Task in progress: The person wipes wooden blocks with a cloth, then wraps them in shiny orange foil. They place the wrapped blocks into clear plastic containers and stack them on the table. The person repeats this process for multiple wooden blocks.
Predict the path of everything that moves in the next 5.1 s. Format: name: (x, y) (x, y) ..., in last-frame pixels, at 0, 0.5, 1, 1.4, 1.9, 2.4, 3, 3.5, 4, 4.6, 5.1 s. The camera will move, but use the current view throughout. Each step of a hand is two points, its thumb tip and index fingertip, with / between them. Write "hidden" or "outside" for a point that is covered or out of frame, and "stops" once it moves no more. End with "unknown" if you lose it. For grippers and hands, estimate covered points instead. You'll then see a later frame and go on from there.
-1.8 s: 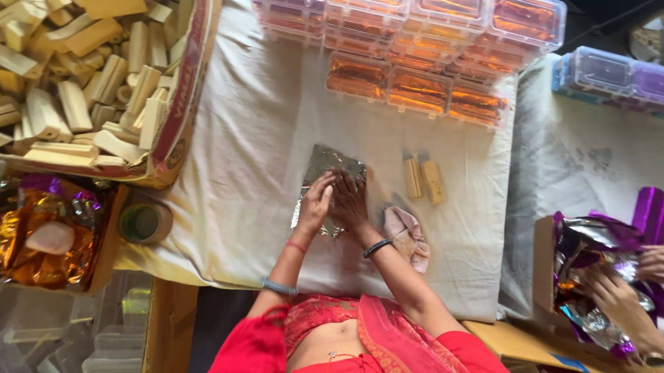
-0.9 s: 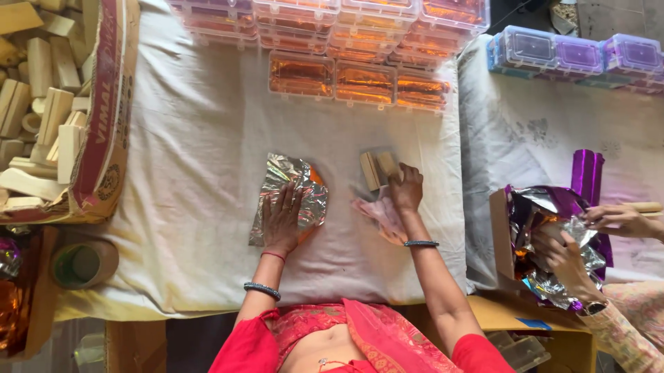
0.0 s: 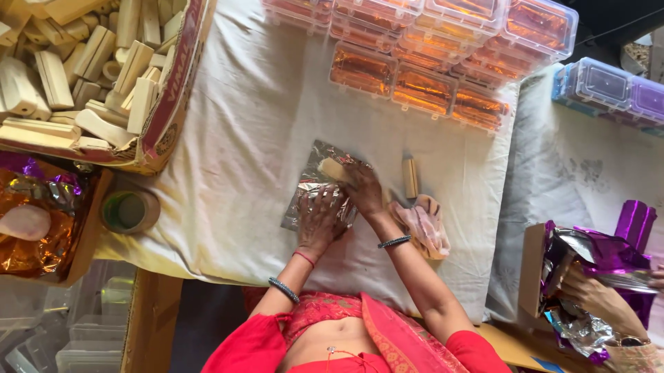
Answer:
orange and silver foil sheet: (324, 189) (325, 192) (325, 193) (324, 194) (317, 196) (326, 205) (327, 194) (329, 196) (326, 193) stops
left hand: (345, 216)/(338, 191) (345, 231)/(338, 202) (345, 232)/(338, 202) (345, 231)/(338, 203) (345, 230)/(337, 201) (320, 163)/(334, 148) (311, 168)/(316, 160) (331, 209)/(332, 180) (332, 209)/(334, 181) (323, 222)/(332, 200) (330, 226)/(336, 199)
right hand: (343, 184)/(346, 166) (342, 186)/(341, 169) (352, 166)/(358, 148) (349, 168)/(353, 162) (343, 192)/(342, 183) (345, 195)/(342, 181) (347, 198)/(341, 183) (359, 221)/(356, 210) (344, 189)/(346, 173) (342, 191)/(348, 175) (342, 194)/(346, 180)

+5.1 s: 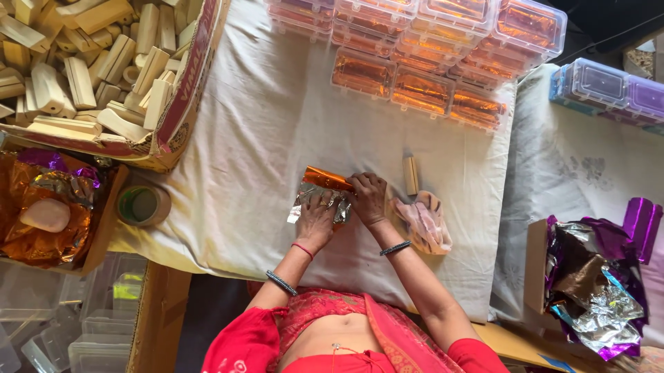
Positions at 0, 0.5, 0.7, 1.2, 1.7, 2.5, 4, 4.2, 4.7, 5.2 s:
left hand: (333, 225)/(338, 198) (331, 219)/(328, 192) (330, 218)/(325, 188) (329, 217)/(335, 196) (326, 217)/(329, 194) (339, 249)/(348, 222) (344, 250)/(347, 224) (343, 250)/(346, 223) (344, 250)/(348, 223) (313, 173)/(315, 176)

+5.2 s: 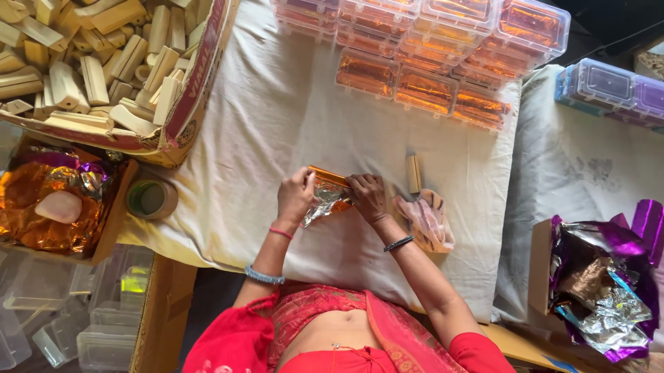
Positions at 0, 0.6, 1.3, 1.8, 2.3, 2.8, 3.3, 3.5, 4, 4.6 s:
orange and silver foil sheet: (329, 191) (345, 197) (331, 190) (330, 193) (331, 193) (335, 195) (335, 195) (335, 195) (339, 171) (340, 174)
left hand: (317, 173)/(319, 176) (335, 187)/(331, 174) (354, 213)/(348, 193) (349, 244)/(346, 222) (359, 231)/(346, 200) (354, 244)/(358, 220) (357, 255)/(362, 221) (356, 255)/(359, 225) (361, 234)/(362, 203) (360, 236)/(364, 202)
right hand: (346, 189)/(347, 178) (380, 191)/(381, 183) (346, 188)/(344, 179) (345, 197)/(349, 170) (353, 193)/(353, 176) (357, 189)/(358, 168) (356, 187)/(354, 175) (353, 191)/(355, 179) (361, 174)/(361, 162) (359, 186)/(358, 175)

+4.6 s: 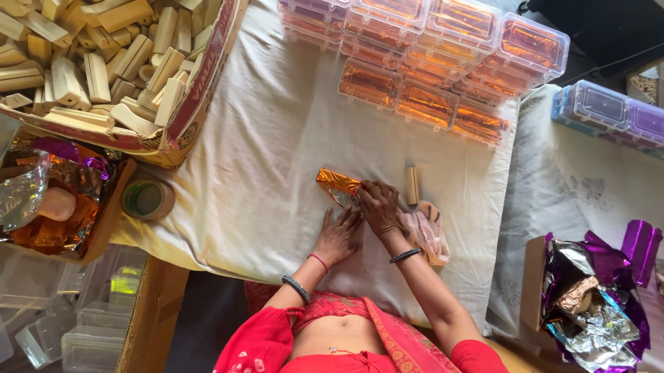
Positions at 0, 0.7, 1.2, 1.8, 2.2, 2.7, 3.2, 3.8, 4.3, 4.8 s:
orange and silver foil sheet: (340, 185) (337, 189) (335, 193) (336, 199) (353, 165) (379, 134) (367, 149) (357, 168) (361, 154) (383, 134)
left hand: (358, 247)/(362, 214) (359, 246)/(361, 216) (354, 245)/(359, 218) (342, 254)/(347, 232) stops
right hand: (359, 197)/(358, 187) (355, 201)/(357, 189) (355, 204)/(355, 192) (351, 215)/(353, 195) (363, 183)/(366, 167) (387, 152)/(392, 138) (377, 167)/(380, 156) (366, 180)/(366, 171) (372, 173)/(375, 159) (392, 152)/(397, 139)

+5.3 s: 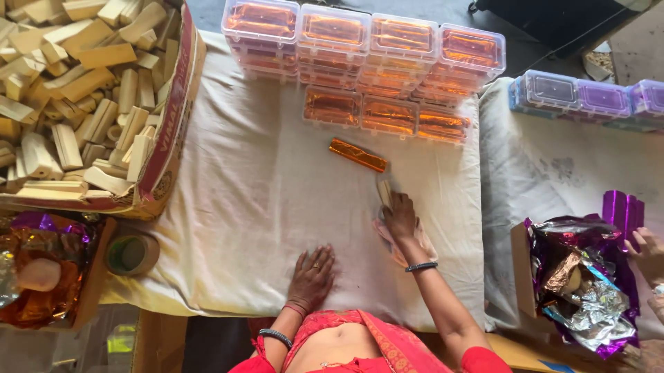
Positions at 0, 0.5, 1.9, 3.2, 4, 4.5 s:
orange and silver foil sheet: hidden hidden hidden hidden (25, 244) outside
left hand: (332, 275)/(332, 253) (321, 288)/(325, 272) (50, 263)/(48, 262) (5, 250)/outside outside outside
right hand: (383, 207)/(392, 192) (377, 212)/(384, 192) (378, 229)/(384, 222) stops

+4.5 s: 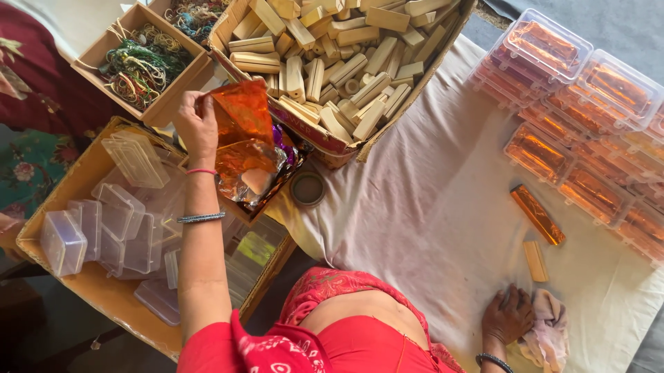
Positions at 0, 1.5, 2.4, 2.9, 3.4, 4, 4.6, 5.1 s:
orange and silver foil sheet: (239, 116) (228, 158) (203, 169) (318, 197) (389, 238) (388, 245) (431, 222) (432, 222)
pale pink stone: (255, 180) (244, 183) (249, 173) (266, 162) stops
left hand: (209, 93)/(207, 97) (220, 173)/(220, 170) (175, 175)/(190, 178) (317, 201)/(324, 196) (417, 233)/(414, 233) (443, 241)/(436, 237) (417, 227)/(413, 229) (404, 211)/(407, 217)
right hand: (502, 291)/(510, 288) (242, 192)/(253, 179) (262, 182)/(256, 162) (369, 237)/(379, 216) (435, 259)/(451, 234) (438, 258)/(444, 241) (470, 253)/(466, 255) (445, 278)/(445, 272)

